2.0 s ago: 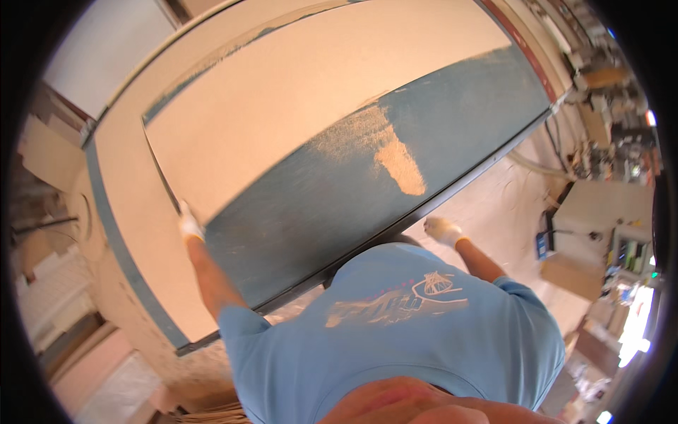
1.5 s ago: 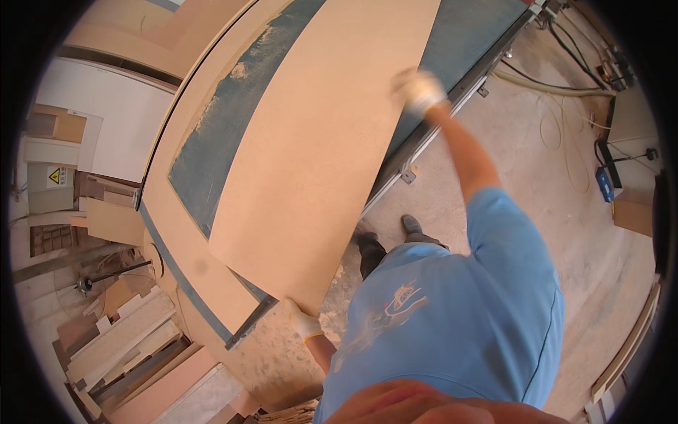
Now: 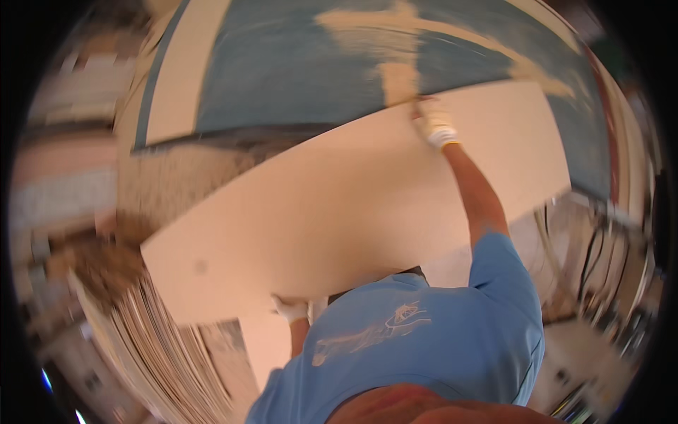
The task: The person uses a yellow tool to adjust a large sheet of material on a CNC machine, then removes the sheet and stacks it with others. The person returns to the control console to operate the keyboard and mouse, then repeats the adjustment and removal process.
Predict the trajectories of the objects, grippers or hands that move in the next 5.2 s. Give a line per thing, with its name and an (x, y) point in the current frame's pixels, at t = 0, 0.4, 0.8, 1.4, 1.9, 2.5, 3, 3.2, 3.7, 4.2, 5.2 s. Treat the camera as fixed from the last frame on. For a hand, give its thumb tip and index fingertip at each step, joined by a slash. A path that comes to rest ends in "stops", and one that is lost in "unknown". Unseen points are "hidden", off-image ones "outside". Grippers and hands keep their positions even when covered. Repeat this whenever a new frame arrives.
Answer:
rectangular MDF panel: (350, 201) (334, 222) (309, 249) (269, 342) (258, 372) (274, 344) (280, 359) (279, 359) (267, 353) stops
L-shaped MDF offcut: (196, 26) (196, 26) (196, 26) (196, 26) (196, 26) (196, 26) (196, 26) (196, 26) (196, 26) (196, 26) outside
left hand: (274, 290)/(274, 282) (295, 292)/(299, 285) (305, 310)/(312, 304) (303, 369)/(307, 361) (282, 371)/(284, 363) (310, 338)/(324, 339) (298, 337)/(308, 335) (297, 341)/(308, 338) (311, 325)/(320, 324) (287, 329)/(291, 331) (162, 122)/(162, 133)
right hand: (416, 124)/(419, 114) (409, 82)/(419, 84) (344, 87)/(359, 79) (196, 279)/(198, 261) (203, 342)/(200, 326) (246, 295)/(242, 281) (260, 294)/(263, 285) (259, 299)/(263, 293) (278, 291)/(282, 287) (264, 249)/(267, 243) (186, 127)/(202, 123)

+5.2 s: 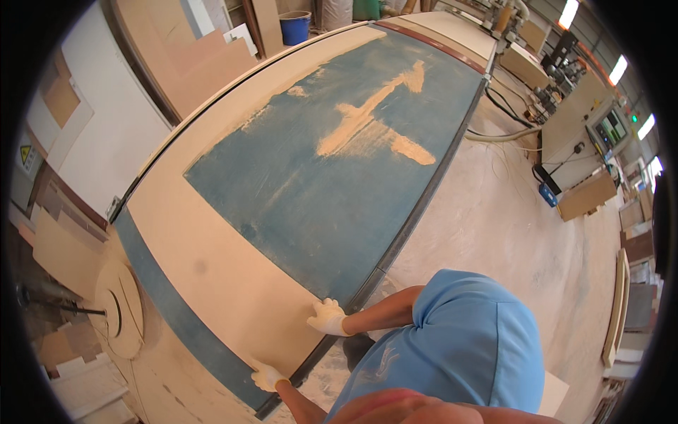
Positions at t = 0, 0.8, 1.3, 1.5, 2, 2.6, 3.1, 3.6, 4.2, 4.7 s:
L-shaped MDF offcut: (164, 201) (218, 205) (345, 241) (410, 257) (495, 261) (560, 245) (577, 231) (569, 210) (551, 196) (547, 204)
left hand: (252, 360)/(257, 373) (319, 390)/(321, 396) (448, 378)/(442, 388) (487, 352)/(482, 362) (540, 307)/(537, 314) (576, 247)/(568, 248) (587, 208)/(582, 209) (585, 173)/(582, 173) (590, 179)/(589, 178) (595, 175)/(595, 171)
right hand: (310, 321)/(316, 306) (390, 316)/(385, 320) (481, 297)/(476, 302) (503, 281)/(499, 287) (525, 251)/(521, 257) (552, 223)/(550, 232) (562, 209)/(561, 214) (553, 207)/(545, 209) (540, 199)/(537, 200) (509, 185)/(502, 186)

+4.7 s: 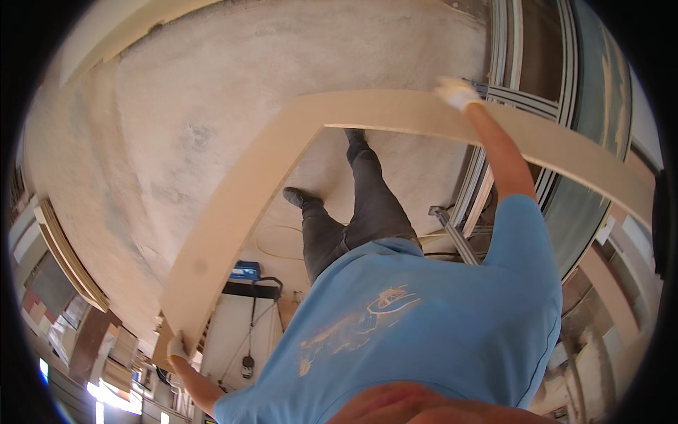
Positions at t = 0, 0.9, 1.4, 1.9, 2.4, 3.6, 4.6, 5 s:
L-shaped MDF offcut: (299, 122) (202, 129) (99, 164) (60, 175) (47, 206) (60, 272) (71, 293) (87, 283)
left hand: (178, 328)/(183, 335) (149, 361)/(157, 371) (119, 349)/(128, 354) (99, 330)/(107, 336) (106, 321)/(115, 325) (114, 344)/(121, 346) (112, 342)/(116, 342) unknown
right hand: (434, 96)/(438, 92) (466, 62)/(476, 69) (365, 2)/(388, 11) outside (78, 57)/(88, 45) (38, 195)/(39, 187) (47, 245)/(45, 239) (53, 253)/(52, 248)

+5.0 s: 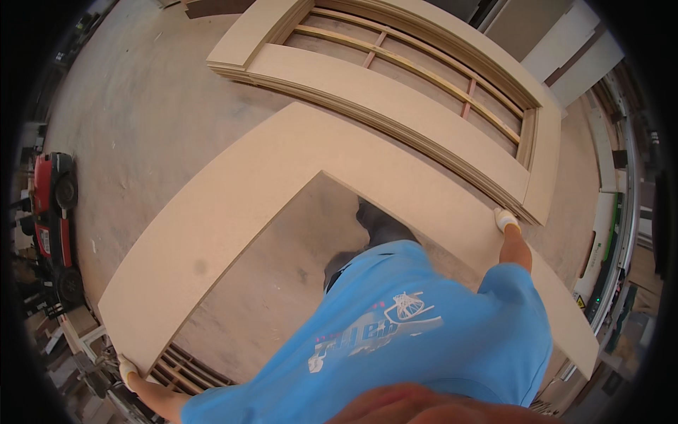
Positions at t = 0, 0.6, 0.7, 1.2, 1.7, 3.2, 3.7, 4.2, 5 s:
L-shaped MDF offcut: (299, 143) (262, 41) (255, 29) (274, 16) outside outside (313, 2) (550, 191) (550, 191)
right hand: (495, 205)/(500, 213) (450, 36)/(463, 48) (441, 20)/(455, 32) (438, 1)/(450, 9) outside (389, 13)/(392, 5) (377, 9)/(382, 9) (320, 65)/(319, 70) (243, 97)/(243, 100)

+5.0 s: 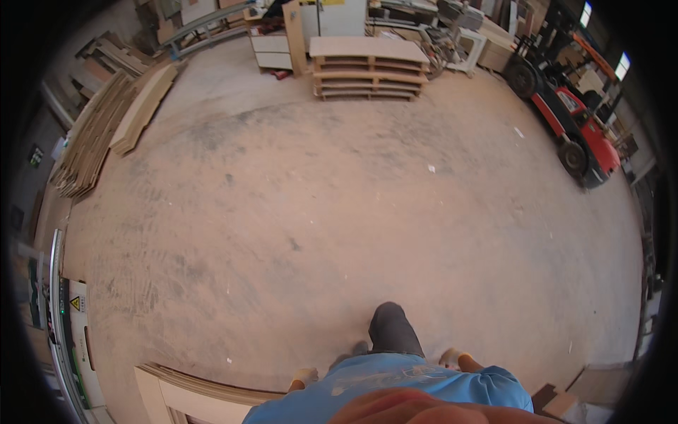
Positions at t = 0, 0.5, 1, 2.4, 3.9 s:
left hand: (317, 369)/(315, 372) (284, 300)/(286, 305) (216, 202)/(216, 208) (196, 80)/(196, 83) (240, 26)/(241, 27)
right hand: (440, 368)/(440, 365) (382, 211)/(386, 214) (316, 158)/(318, 161) (246, 81)/(250, 85) (237, 13)/(238, 14)

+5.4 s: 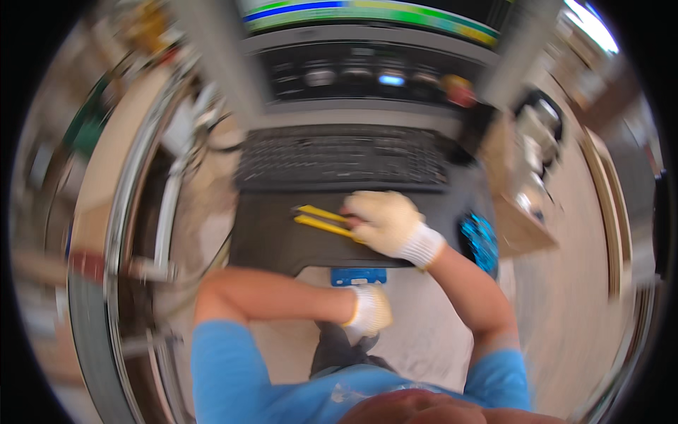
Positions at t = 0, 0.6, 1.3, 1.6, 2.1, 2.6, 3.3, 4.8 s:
yellow utility knife: (326, 220) (337, 220) (336, 219) (341, 230) (321, 233) stops
left hand: (369, 333)/(370, 323) (378, 317)/(378, 308) (373, 320)/(375, 315) (374, 321)/(379, 318) (364, 323)/(371, 321) (372, 318)/(375, 315) (373, 322)/(375, 315) (366, 325)/(368, 316)
right hand: (355, 222)/(352, 213) (358, 225)/(356, 208) (360, 236)/(355, 211) (368, 238)/(366, 218) (352, 241)/(351, 221) (342, 240)/(345, 223) (345, 250)/(347, 230) (341, 241)/(344, 226)

